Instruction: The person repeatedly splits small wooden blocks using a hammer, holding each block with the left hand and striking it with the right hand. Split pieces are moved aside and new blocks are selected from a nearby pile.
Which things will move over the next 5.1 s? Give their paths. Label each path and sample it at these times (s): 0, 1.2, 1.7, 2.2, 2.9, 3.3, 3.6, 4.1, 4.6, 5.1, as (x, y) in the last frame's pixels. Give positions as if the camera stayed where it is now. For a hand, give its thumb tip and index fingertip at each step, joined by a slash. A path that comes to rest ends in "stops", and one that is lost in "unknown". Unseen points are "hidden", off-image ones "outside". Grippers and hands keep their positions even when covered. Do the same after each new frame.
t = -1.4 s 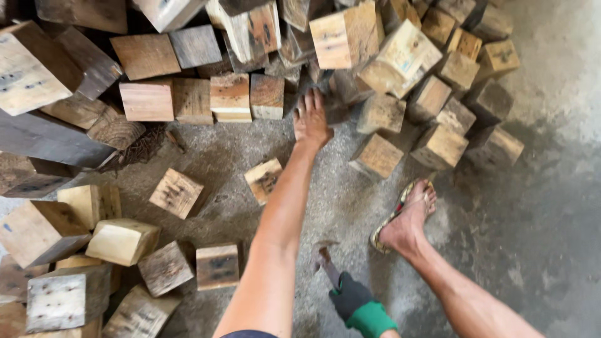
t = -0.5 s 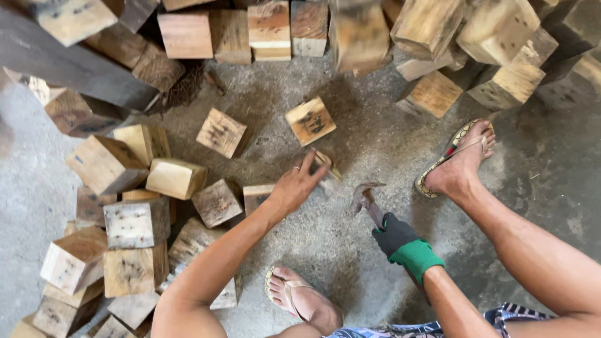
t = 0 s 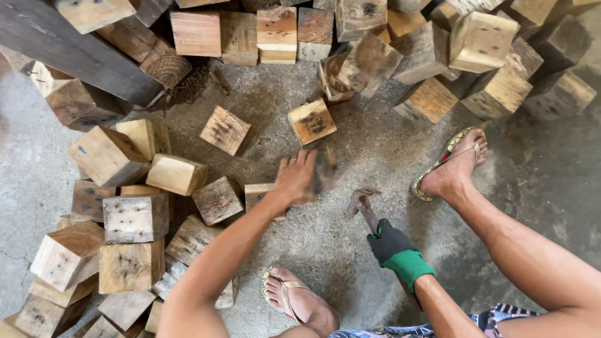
claw hammer: (369, 216) (392, 185) (368, 199) (346, 202) (377, 175) (385, 195) (375, 194) (351, 170) (397, 139) (369, 183)
pale wooden block with dark streaks: (321, 171) (318, 182) (320, 176) (314, 175) (318, 168) (322, 182) (317, 166) (309, 160) stops
left hand: (312, 198)/(311, 150) (301, 198)/(312, 160) (310, 205)/(297, 154) (301, 203)/(301, 150) (319, 198)/(299, 150) (307, 209)/(314, 154) (303, 195)/(303, 149) (308, 190)/(300, 140) (309, 188)/(304, 139) (308, 178)/(312, 143)
right hand: (368, 235)/(379, 230) (361, 199)/(369, 191) (358, 212)/(364, 214) (341, 219)/(346, 222) (363, 191)/(363, 195) (374, 208)/(374, 212) (363, 215)/(368, 215) (348, 194)/(357, 182) (364, 183)/(372, 174) (368, 207)/(373, 205)

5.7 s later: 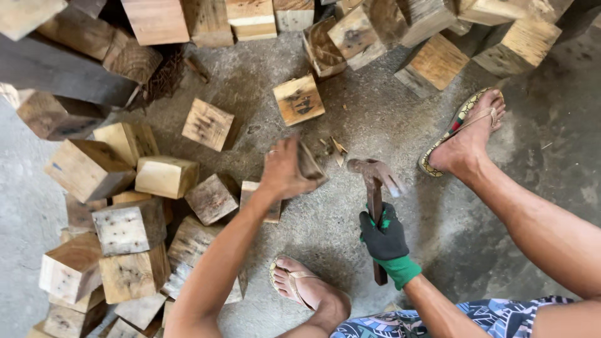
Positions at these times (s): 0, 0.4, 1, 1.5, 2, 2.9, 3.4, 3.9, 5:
claw hammer: (375, 194) (347, 175) (331, 177) (332, 169) (335, 171) (330, 177) (372, 171) (367, 166) (353, 158)
pale wooden block with dark streaks: (308, 161) (301, 159) (293, 164) (292, 168) (289, 171) (291, 174) (306, 161) (301, 160) (306, 155)
left hand: (320, 189)/(296, 135) (310, 179)/(281, 130) (308, 185)/(278, 134) (303, 186)/(273, 141) (300, 187)/(271, 143) (305, 193)/(276, 145) (305, 193)/(284, 141) (301, 194)/(276, 144) (305, 184)/(280, 135)
right hand: (362, 214)/(369, 209) (337, 185)/(348, 171) (333, 195)/(342, 187) (332, 190)/(340, 182) (333, 193)/(342, 185) (328, 197)/(339, 188) (357, 193)/(364, 191) (343, 189)/(347, 189) (350, 174)/(360, 173)

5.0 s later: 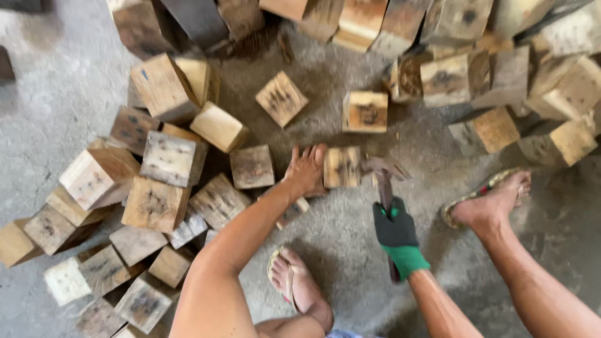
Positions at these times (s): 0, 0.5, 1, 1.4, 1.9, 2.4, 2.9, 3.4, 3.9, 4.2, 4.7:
claw hammer: (384, 186) (369, 185) (401, 199) (378, 185) (383, 186) (381, 182) (372, 179) (413, 199) (418, 203) (403, 201) (395, 214)
pale wooden block with dark streaks: (342, 167) (343, 167) (349, 167) (349, 161) (350, 162) (341, 169) (341, 168) (343, 167) (344, 165) (344, 163) (345, 185)
left hand: (328, 193)/(324, 140) (329, 197)/(324, 145) (332, 199)/(328, 144) (337, 192)/(330, 140) (337, 197)/(330, 143) (326, 199)/(321, 146) (328, 198)/(322, 145) (330, 197)/(323, 143) (315, 157)/(340, 116) (322, 190)/(334, 139) (325, 201)/(346, 170)
right hand: (376, 199)/(385, 201) (376, 204)/(383, 205) (386, 223)/(389, 223) (371, 206)/(380, 209) (375, 206)/(380, 205) (378, 208)/(380, 215) (373, 204)/(378, 204) (381, 208)/(387, 204) (400, 221)/(404, 225) (390, 221)/(392, 224) (381, 231)/(384, 236)

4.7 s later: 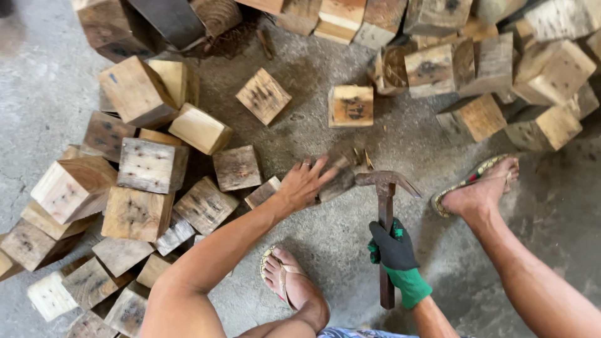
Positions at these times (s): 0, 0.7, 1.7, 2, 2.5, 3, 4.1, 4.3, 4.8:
claw hammer: (386, 207) (392, 197) (386, 201) (453, 216) (459, 185) (394, 146) (473, 136) (540, 222) (522, 231)
pale wooden block with dark streaks: (334, 179) (325, 180) (334, 157) stops
left hand: (315, 197)/(335, 164) (305, 186)/(322, 154) (316, 186)/(320, 129) (317, 182)/(324, 129) (317, 180)/(327, 127) (319, 180)/(329, 128) stops
right hand: (372, 225)/(376, 230) (376, 213)/(380, 219) (372, 218)/(376, 221) (392, 211)/(393, 211) (399, 198)/(396, 202) (396, 183)/(403, 180) (431, 179)/(434, 180) (452, 203)/(451, 198) (421, 222)/(416, 231)

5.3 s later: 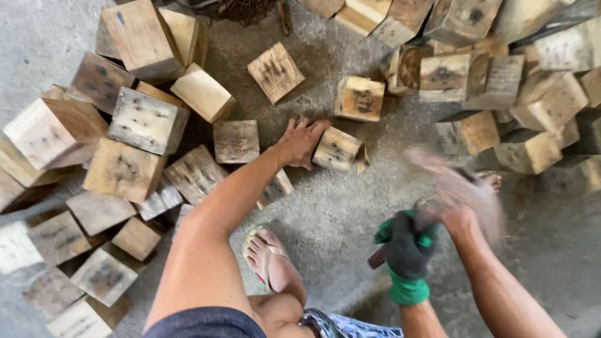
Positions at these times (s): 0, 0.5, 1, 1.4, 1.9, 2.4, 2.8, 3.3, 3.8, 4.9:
claw hammer: (451, 197) (384, 211) (382, 213) (381, 213) (375, 212) (370, 211) (370, 209) (376, 210) stops
pale wooden block with dark streaks: (336, 150) (340, 147) (333, 148) (299, 128) (296, 126) (296, 126) (296, 126) (296, 126) (299, 134) (313, 158)
orange wooden block with black stain: (360, 99) (360, 99) (360, 99) (360, 99) (352, 101) (309, 77) stops
rough brown wooden block: (453, 77) (453, 77) (453, 77) (453, 77) (453, 77) (454, 76) (399, 102) (339, 154) (354, 180) (354, 180)
left hand: (311, 172)/(331, 120) (320, 170)/(330, 116) (323, 125)/(319, 146) (264, 137)/(283, 113) (326, 114)/(351, 82) (422, 110)/(441, 42) (372, 80)/(389, 93) (330, 178)/(354, 126) (280, 160)/(311, 108) (294, 178)/(330, 142)
right hand: (395, 216)/(395, 224) (368, 226)/(374, 236) (370, 229)/(378, 235) (370, 229)/(376, 234) (363, 229)/(369, 233) (360, 228)/(365, 232) (358, 225)/(364, 229) (364, 226)/(371, 233) stops

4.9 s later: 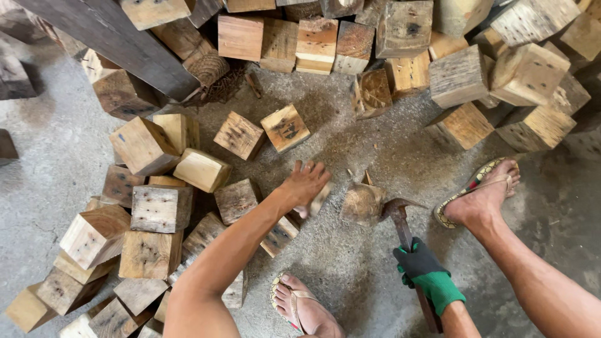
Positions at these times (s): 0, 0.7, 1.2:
orange wooden block with black stain: (285, 128) (343, 148) (349, 150)
left hand: (305, 217)/(329, 174) (352, 169)/(335, 124) (366, 170)/(343, 125)

